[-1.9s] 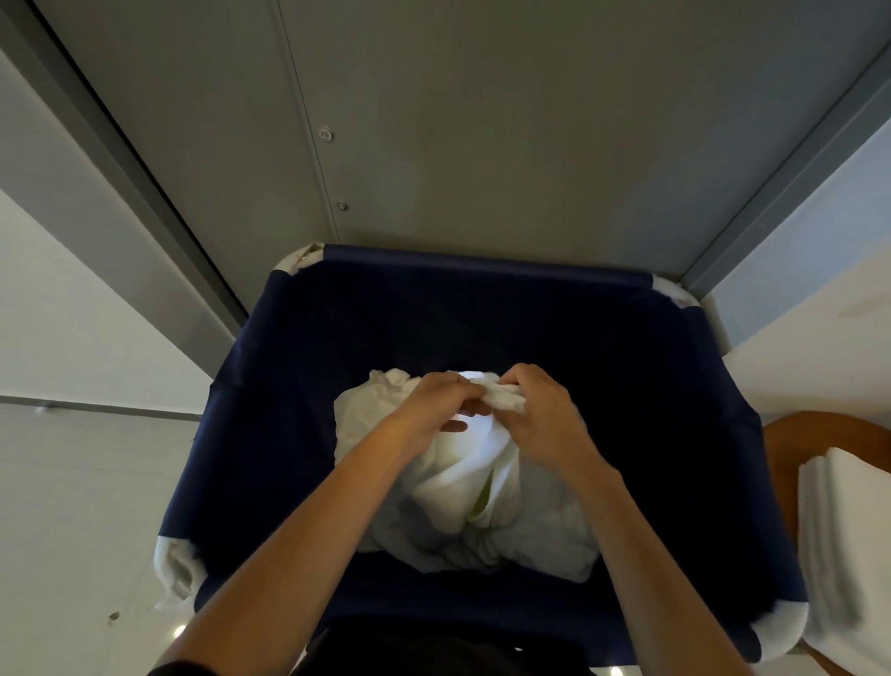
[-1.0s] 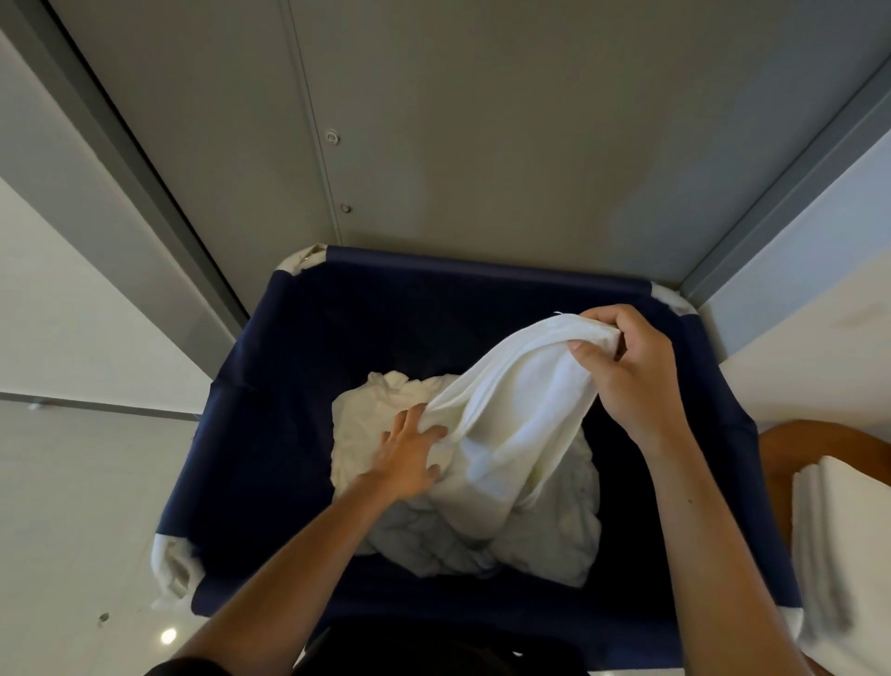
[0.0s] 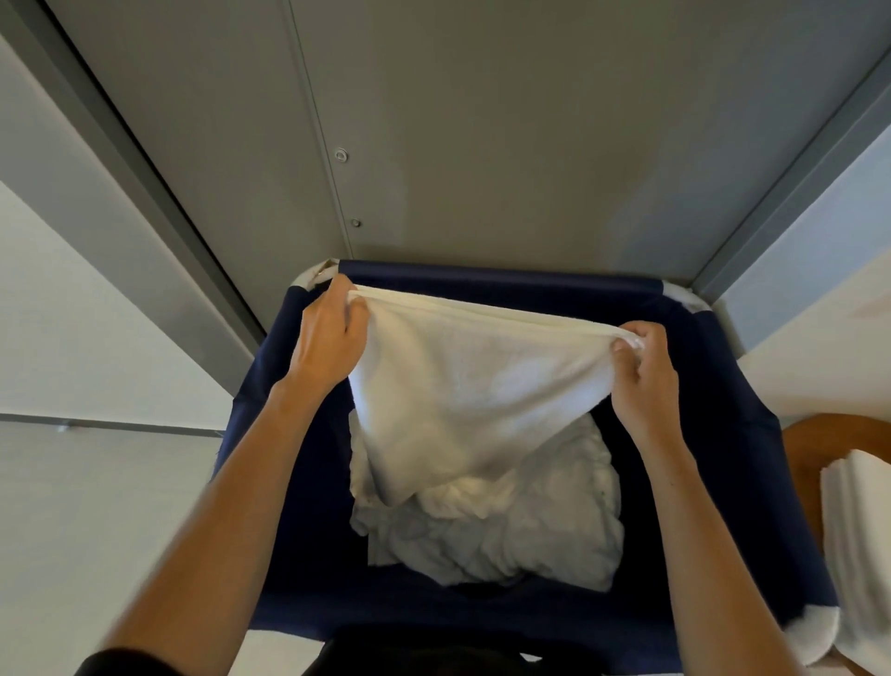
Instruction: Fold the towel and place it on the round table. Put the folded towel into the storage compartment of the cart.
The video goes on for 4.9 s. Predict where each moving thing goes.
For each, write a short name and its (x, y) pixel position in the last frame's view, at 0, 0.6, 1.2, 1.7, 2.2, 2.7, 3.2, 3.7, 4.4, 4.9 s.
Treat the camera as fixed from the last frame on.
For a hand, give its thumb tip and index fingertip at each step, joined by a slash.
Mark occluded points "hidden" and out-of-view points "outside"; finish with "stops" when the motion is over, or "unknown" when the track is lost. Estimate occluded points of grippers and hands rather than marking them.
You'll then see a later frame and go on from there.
white towel: (473, 383) (505, 416) (669, 439) outside outside outside outside outside outside outside
left hand: (353, 294)/(360, 299) (401, 340)/(403, 299) (572, 280)/(582, 270) outside outside outside outside outside outside outside
right hand: (624, 338)/(621, 326) (629, 394)/(678, 362) outside outside outside unknown

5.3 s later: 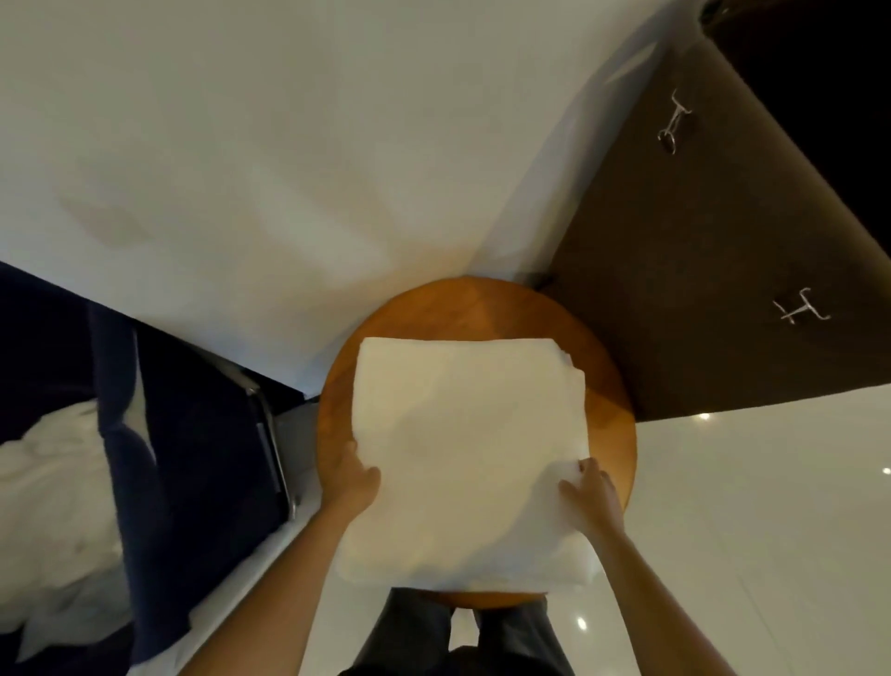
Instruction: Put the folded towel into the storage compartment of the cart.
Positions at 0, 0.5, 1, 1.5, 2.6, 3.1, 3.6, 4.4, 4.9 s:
white towel: (469, 460) (471, 456) (471, 450) (479, 464) (747, 654) outside outside outside outside
stack of folded white towels: (469, 576) (472, 467) (472, 464) (479, 480) outside outside outside outside outside
left hand: (371, 467)/(352, 441) (409, 448)/(362, 441) (410, 459)/(393, 451) (421, 476)/(394, 467) outside outside outside outside outside
right hand: (563, 480)/(579, 467) (524, 454)/(576, 444) (531, 456)/(546, 448) (530, 464)/(569, 444) (801, 595)/(777, 522) outside outside outside outside

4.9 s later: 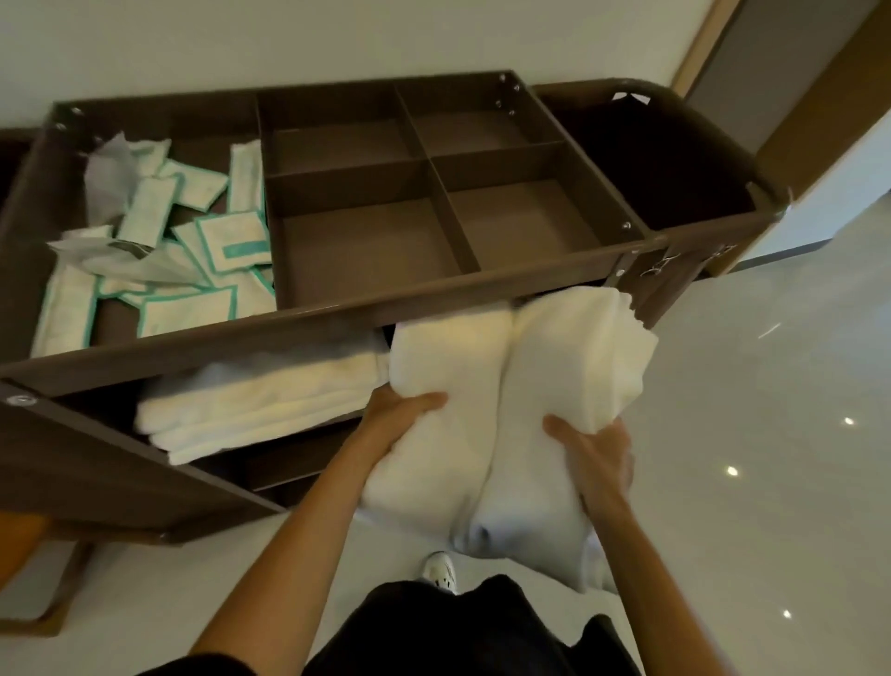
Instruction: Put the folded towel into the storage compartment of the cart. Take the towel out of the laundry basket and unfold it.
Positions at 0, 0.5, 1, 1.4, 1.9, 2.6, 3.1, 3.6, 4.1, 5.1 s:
white towel: (501, 425) (466, 399) (476, 369) (480, 370) (480, 368) (481, 345) (479, 345) (479, 332) (476, 329) hidden
stack of folded white towels: (501, 439) (468, 412) (479, 379) (482, 379) (483, 379) (489, 367) (486, 367) (486, 352) (484, 347) hidden
left hand: (447, 394)/(427, 391) (415, 374)/(389, 386) (420, 325)/(383, 324) (429, 380)/(376, 390) (431, 385)/(405, 391) (425, 349)/(382, 368) (430, 355)/(394, 382) (425, 346)/(393, 378) (444, 413)/(434, 417) outside
right hand: (551, 418)/(590, 406) (505, 367)/(529, 365) (506, 320)/(532, 306) (547, 366)/(575, 364) (540, 362)/(548, 362) (537, 334)/(553, 308) (543, 341)/(535, 375) (536, 343)/(535, 343) (519, 369)/(513, 363) outside/(232, 669)

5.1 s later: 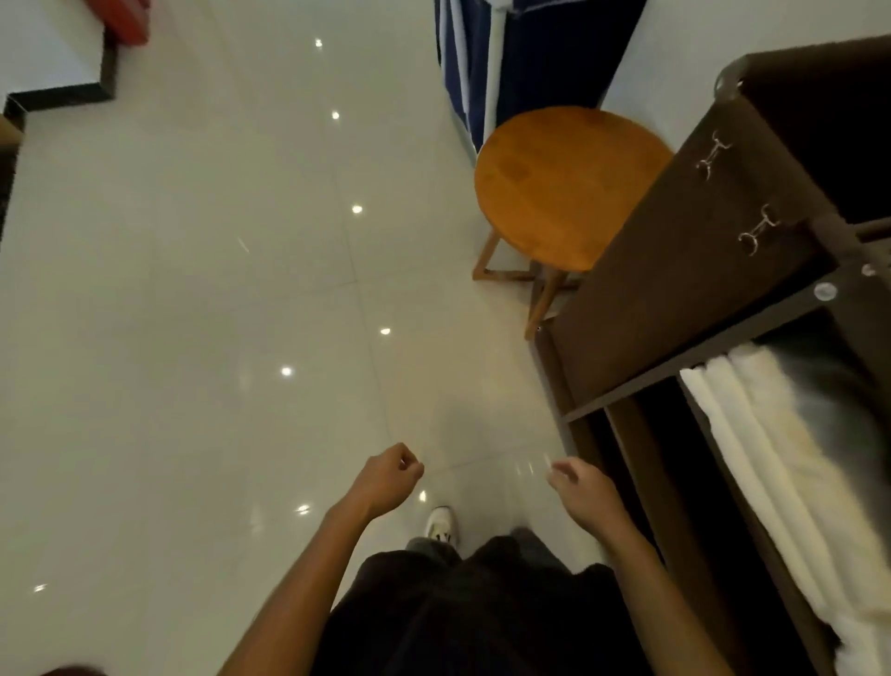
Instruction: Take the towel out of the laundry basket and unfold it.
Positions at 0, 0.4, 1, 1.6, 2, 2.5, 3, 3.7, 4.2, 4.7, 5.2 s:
white towel: hidden hidden (529, 22) (529, 22) (529, 22) (529, 22) (529, 22) (529, 22) (529, 22) (524, 68) outside
left hand: (420, 461)/(417, 465) (404, 350)/(402, 357) (350, 198)/(350, 206) (309, 45)/(310, 56) (321, 5)/(320, 17) outside outside outside outside (474, 31)/(470, 32) outside
right hand: (549, 469)/(549, 463) (513, 351)/(516, 352) (438, 169)/(441, 177) (403, 74)/(408, 86) (405, 17)/(409, 29) outside outside outside (490, 25)/(483, 31) (478, 81)/(480, 86) outside

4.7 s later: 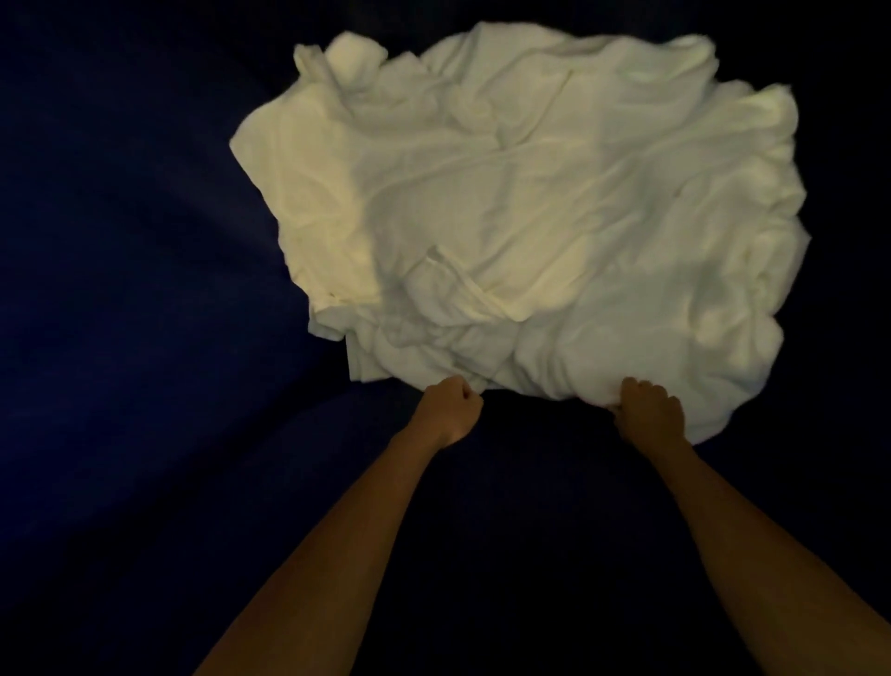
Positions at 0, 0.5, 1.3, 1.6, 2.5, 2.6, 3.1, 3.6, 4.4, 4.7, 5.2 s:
white towel: (557, 237) (577, 282) (759, 653) outside hidden hidden hidden hidden hidden hidden hidden
left hand: (475, 391)/(474, 404) (506, 439)/(490, 414) unknown
right hand: (624, 412)/(626, 403) (608, 380)/(592, 365) unknown

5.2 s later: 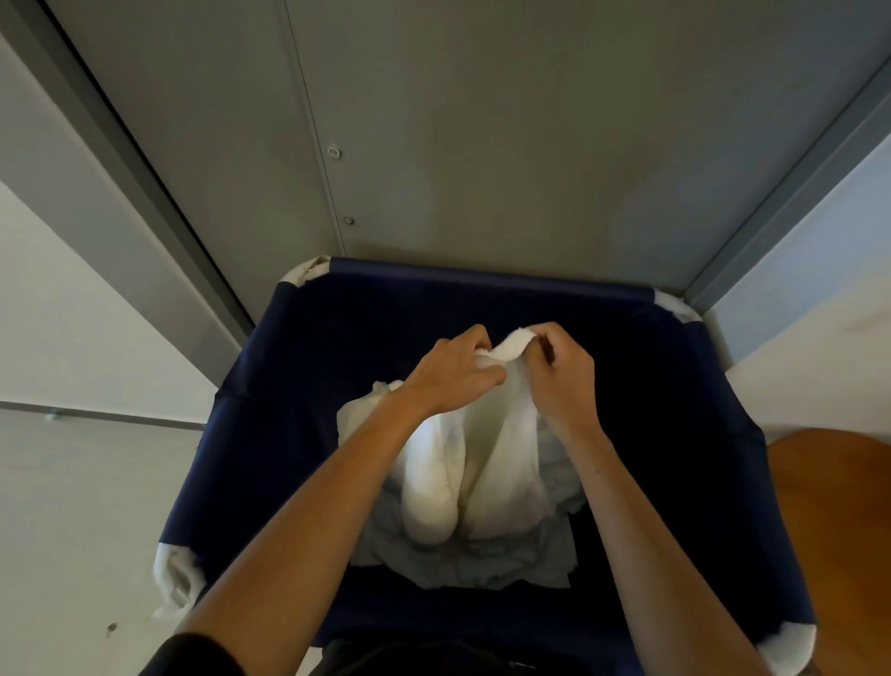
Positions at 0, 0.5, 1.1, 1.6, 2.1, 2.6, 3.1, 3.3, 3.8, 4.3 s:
white towel: (476, 453) (470, 450) (468, 449) (455, 427) (486, 475) (448, 451) (456, 458) (456, 459) (445, 455) (474, 476)
left hand: (497, 374)/(487, 362) (473, 350)/(505, 346) (495, 342)/(495, 344) (454, 294)/(453, 303) (492, 404)/(497, 393) (469, 369)/(476, 360) (450, 366)/(461, 361) (450, 374)/(470, 369) (435, 374)/(458, 372) (461, 432)/(480, 397)
right hand: (526, 341)/(516, 340) (500, 382)/(498, 385) (492, 378)/(498, 379) (487, 445)/(496, 457) (484, 394)/(503, 406) (463, 459)/(469, 449) (524, 480)/(525, 486) (512, 453)/(517, 462) (483, 439)/(500, 440) (485, 420)/(500, 425)

